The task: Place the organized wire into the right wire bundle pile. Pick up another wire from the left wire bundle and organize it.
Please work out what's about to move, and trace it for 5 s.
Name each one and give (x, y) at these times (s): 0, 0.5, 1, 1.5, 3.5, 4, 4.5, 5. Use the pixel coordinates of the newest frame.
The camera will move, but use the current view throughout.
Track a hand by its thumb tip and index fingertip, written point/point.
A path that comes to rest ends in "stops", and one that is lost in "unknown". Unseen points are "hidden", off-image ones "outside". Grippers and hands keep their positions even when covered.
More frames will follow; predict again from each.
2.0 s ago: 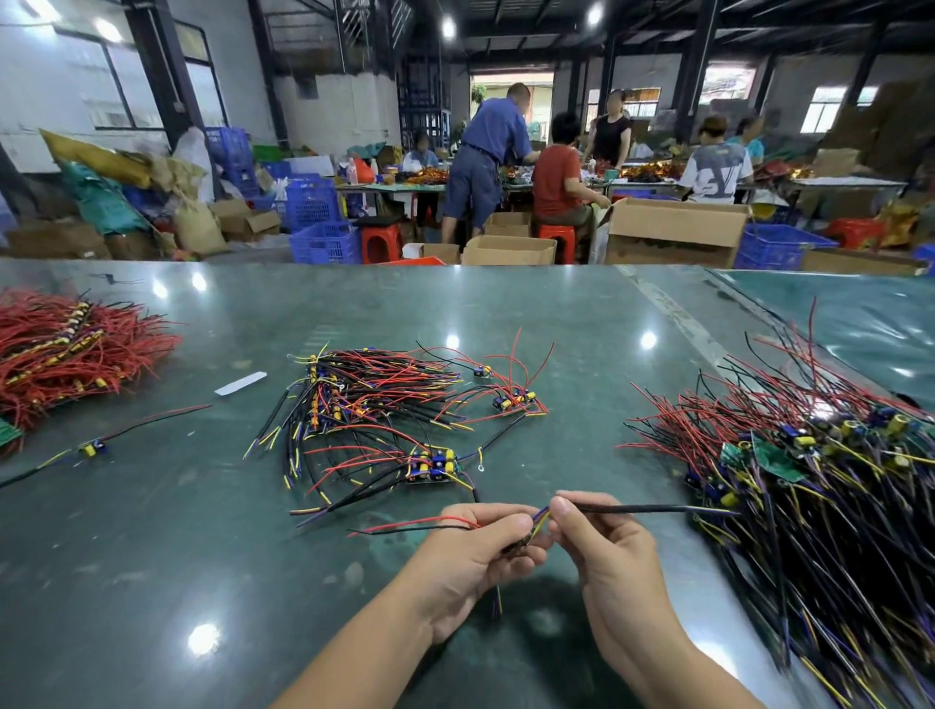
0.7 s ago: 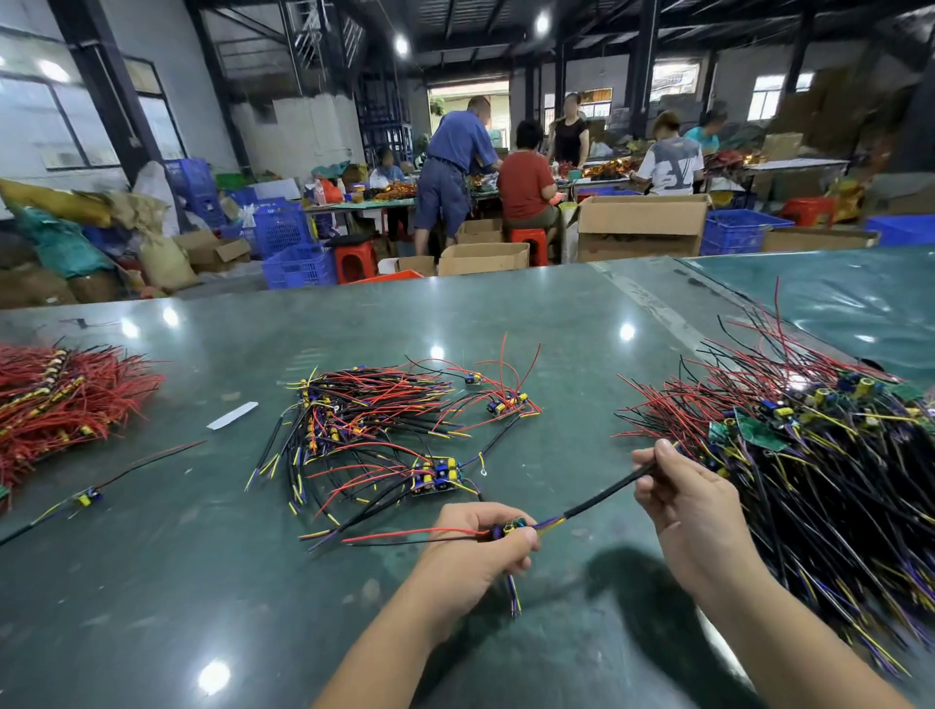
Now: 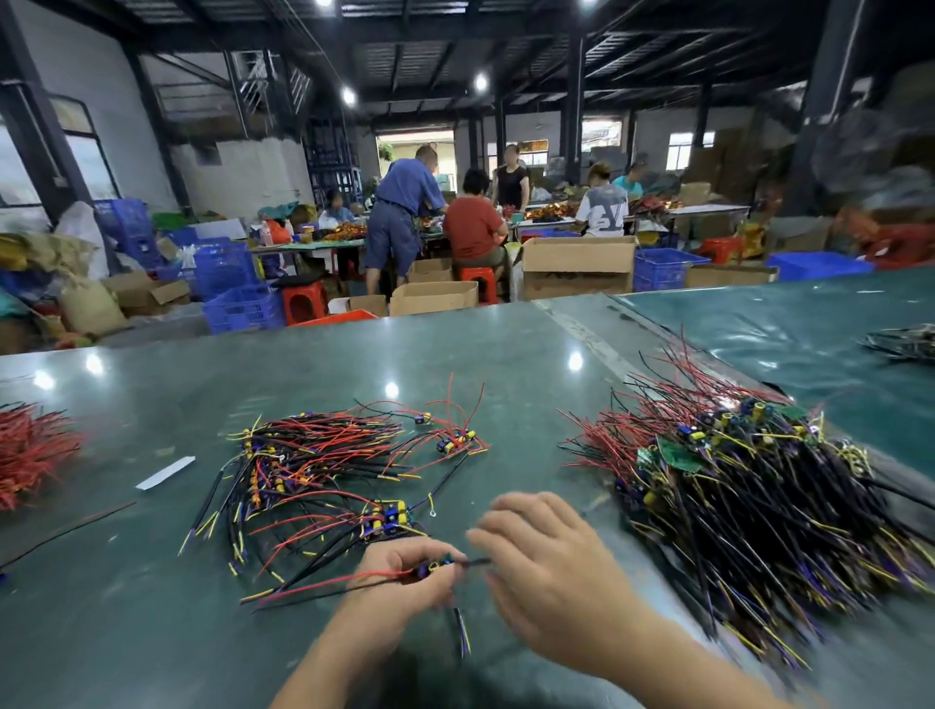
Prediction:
small wired circuit board: (434, 567) (678, 389) hidden hidden hidden hidden hidden hidden
small wired circuit board: (386, 519) (386, 519) (392, 526) (485, 527) (480, 570) (482, 570) stops
small wired circuit board: (386, 507) (386, 507) (394, 515) (484, 513) (482, 556) (484, 553) stops
green double circuit board with wires: (384, 529) (388, 533) (392, 537) (479, 543) (466, 587) (463, 581) (460, 575) (457, 570)
left hand: (461, 571)/(468, 565) (439, 545)/(435, 501) (378, 529)/(376, 493) (470, 560)/(458, 539) (459, 580)/(472, 570) unknown
right hand: (484, 570)/(470, 544) (696, 411)/(688, 403) (479, 585)/(474, 574) (492, 528)/(487, 532) (486, 568)/(466, 565) unknown

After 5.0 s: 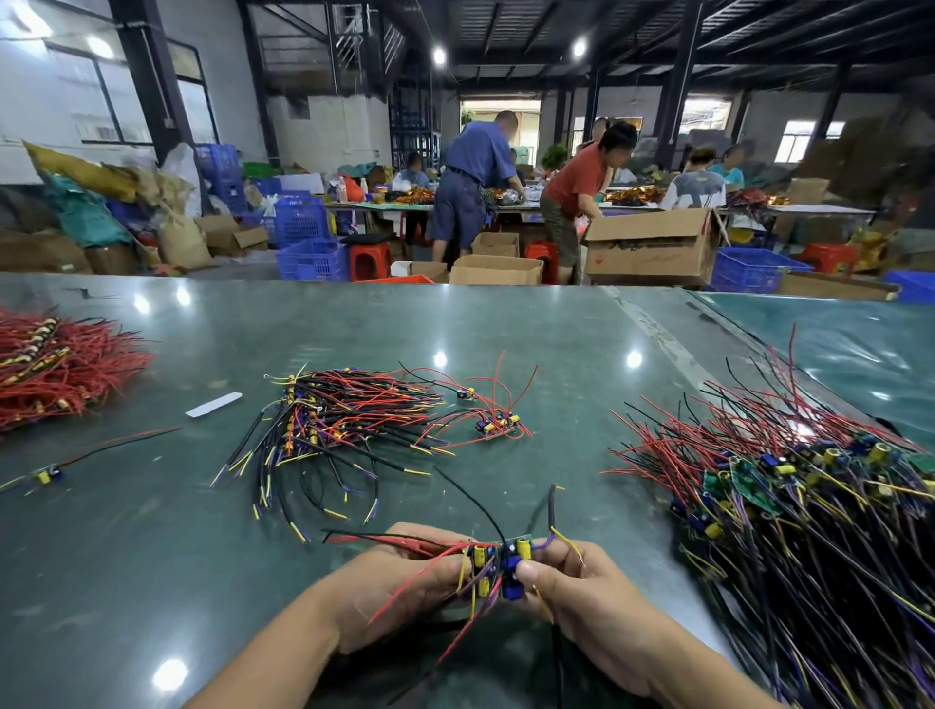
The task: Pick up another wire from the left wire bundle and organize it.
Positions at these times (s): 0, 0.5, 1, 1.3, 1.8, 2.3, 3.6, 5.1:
small wired circuit board: (513, 583) (532, 558) (524, 599) (527, 588) (531, 609) (549, 565) (526, 544) (467, 552)
small wired circuit board: (516, 551) (534, 530) (524, 576) (522, 568) (515, 597) (401, 483) stops
green double circuit board with wires: (479, 572) (324, 450) (318, 468) stops
left hand: (469, 575)/(479, 558) (358, 461)/(350, 464) (517, 564)/(531, 598) (541, 597)/(522, 584) (525, 583)/(531, 585) (400, 475)/(402, 462) (497, 545)/(495, 520) (439, 503)/(467, 527)
right hand: (511, 570)/(495, 563) (531, 552)/(522, 544) (514, 594)/(505, 602) (507, 594)/(518, 589) (521, 619)/(526, 615) (547, 550)/(537, 557) (532, 549)/(520, 546) (487, 604)/(482, 583)

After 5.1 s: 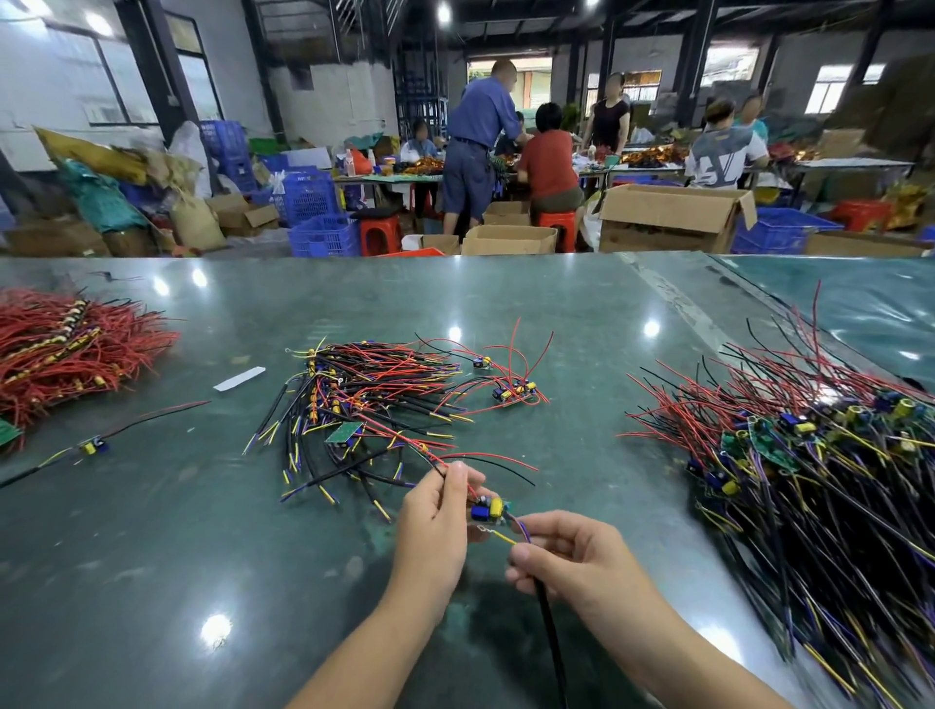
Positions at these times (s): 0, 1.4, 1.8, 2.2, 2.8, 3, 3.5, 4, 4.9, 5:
small wired circuit board: (489, 509) (488, 517) (488, 520) (498, 525) (473, 532) (467, 527) (499, 495) (502, 489) (523, 550) (526, 542)
left hand: (461, 464)/(489, 486) (495, 485)/(512, 512) (494, 489)/(508, 512) (528, 524)/(520, 522) (493, 547)/(498, 539) (479, 533)/(487, 526) (415, 450)/(453, 472) (405, 460)/(406, 443) (494, 510)/(494, 504) (490, 498)/(492, 494)
right hand: (510, 555)/(505, 537) (522, 558)/(524, 562) (530, 541)/(524, 553) (539, 536)/(545, 566) (548, 540)/(585, 574) (544, 547)/(591, 561) (588, 516)/(625, 542) (589, 511)/(627, 543) (502, 565)/(517, 549) (504, 556)/(525, 546)

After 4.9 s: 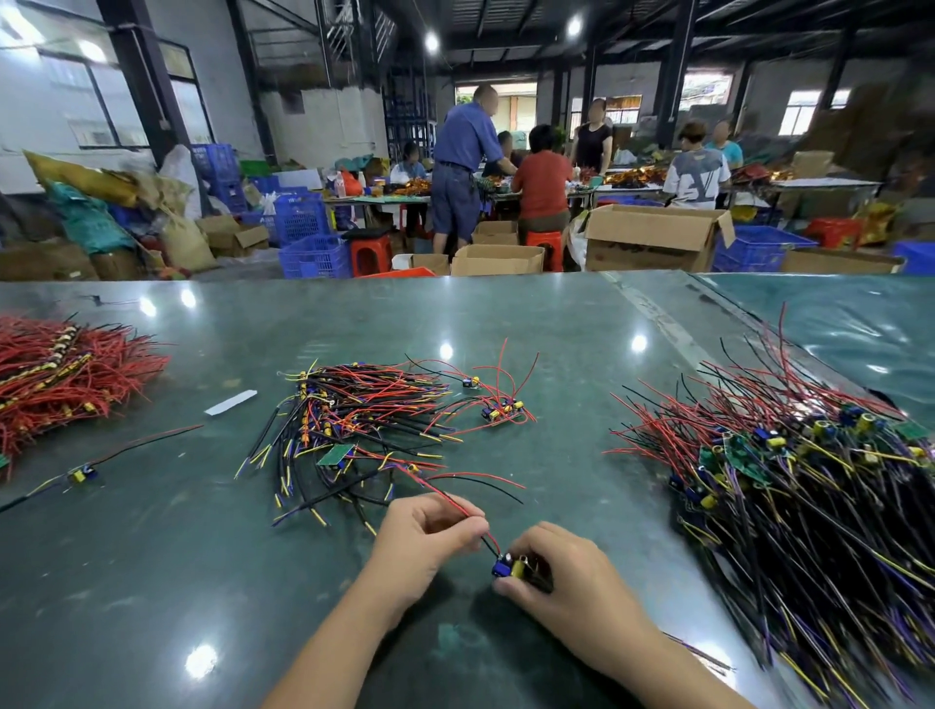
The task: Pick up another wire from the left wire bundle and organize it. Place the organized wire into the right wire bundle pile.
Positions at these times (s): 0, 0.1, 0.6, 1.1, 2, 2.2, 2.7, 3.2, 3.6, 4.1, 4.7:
small wired circuit board: (511, 567) (514, 560) (524, 547) (524, 545) hidden hidden hidden hidden hidden hidden hidden
small wired circuit board: (412, 469) (412, 469) (412, 469) (412, 469) (412, 469) (412, 469) (405, 482) (373, 436) (370, 435) (496, 505) (516, 507)
left hand: (483, 529)/(483, 522) (479, 517)/(480, 512) (415, 470)/(430, 477) (388, 459)/(391, 460) (340, 508)/(364, 462) (349, 514)/(374, 494) (431, 493)/(419, 480) (380, 447)/(386, 438) (350, 448)/(359, 426) (477, 509)/(487, 493) (457, 492)/(479, 483)
right hand: (491, 583)/(506, 567) (493, 574)/(513, 564) (506, 555)/(523, 548) (508, 548)/(521, 533) (551, 492)/(545, 481) (515, 553)/(502, 550) (514, 549)/(495, 548) (540, 534)/(522, 526) (533, 517)/(517, 513) (526, 504)/(492, 493) (538, 512)/(525, 503)

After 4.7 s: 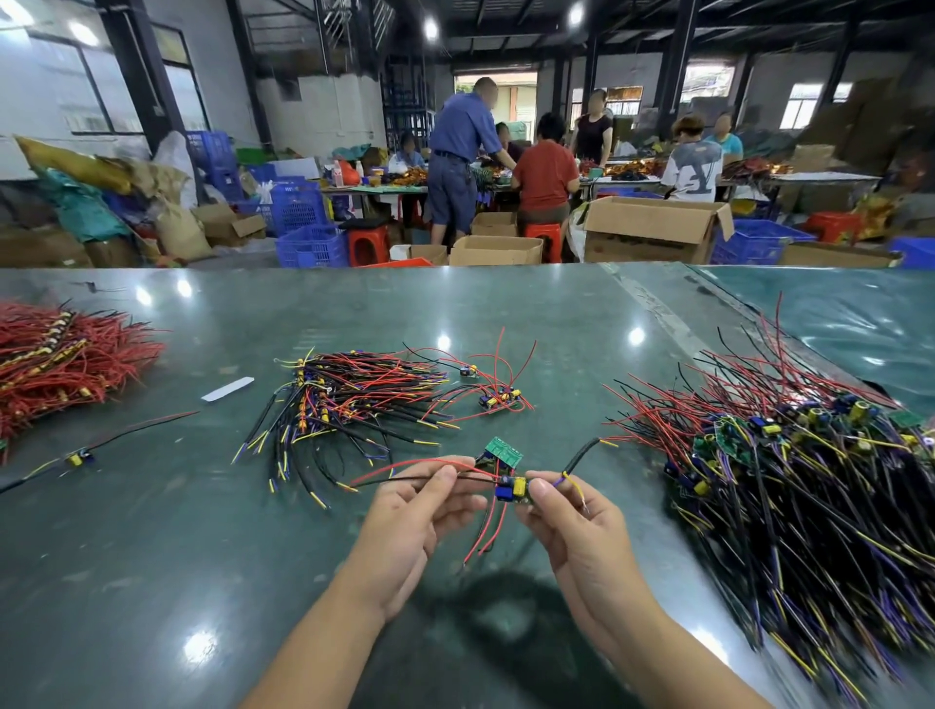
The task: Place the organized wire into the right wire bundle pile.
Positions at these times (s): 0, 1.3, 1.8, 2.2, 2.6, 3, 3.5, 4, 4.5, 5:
small wired circuit board: (511, 488) (493, 491) (477, 488) (470, 508) (470, 506) (458, 503) (458, 505) (465, 508) stops
left hand: (453, 474)/(475, 466) (473, 480)/(489, 466) (468, 480)/(482, 474) (510, 533)/(488, 502) (496, 538)/(495, 487) (491, 518)/(491, 478) (503, 509)/(497, 494) (480, 507)/(490, 499) stops
right hand: (533, 494)/(520, 486) (498, 515)/(495, 485) (535, 489)/(526, 479) (530, 497)/(538, 503) (521, 501)/(532, 506) (515, 510)/(516, 505) (517, 509)/(518, 506) (527, 498)/(520, 487) (525, 495)/(518, 504) (523, 498)/(523, 493)

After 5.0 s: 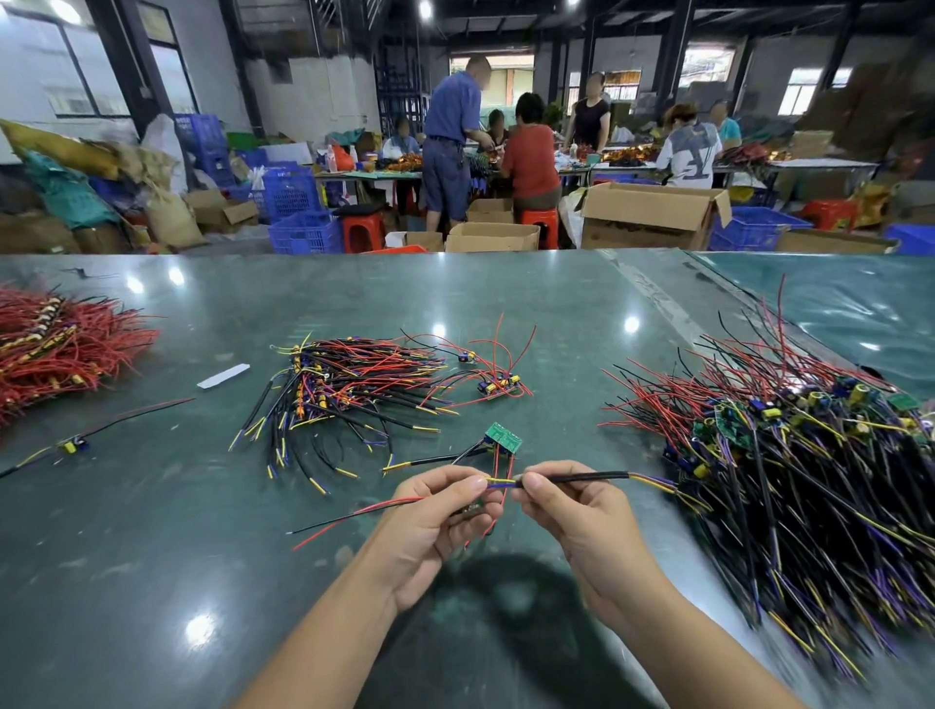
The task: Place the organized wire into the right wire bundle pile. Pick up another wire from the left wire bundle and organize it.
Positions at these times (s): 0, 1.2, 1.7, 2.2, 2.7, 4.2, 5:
small wired circuit board: (467, 490) (456, 482) (636, 421) hidden hidden hidden hidden
green double circuit board with wires: (503, 437) (503, 437) (503, 437) (503, 437) (530, 463) (511, 506) (517, 509)
left hand: (485, 486)/(490, 482) (467, 477)/(472, 474) (443, 459)/(433, 413) (429, 473)/(437, 447) (450, 500)/(468, 487) (505, 515)/(506, 479) (504, 513)/(518, 501)
right hand: (524, 482)/(525, 478) (542, 478)/(556, 411) (678, 442)/(672, 444) (609, 484)/(639, 454) (540, 470)/(539, 443) (514, 529)/(515, 501) (525, 511)/(508, 500)

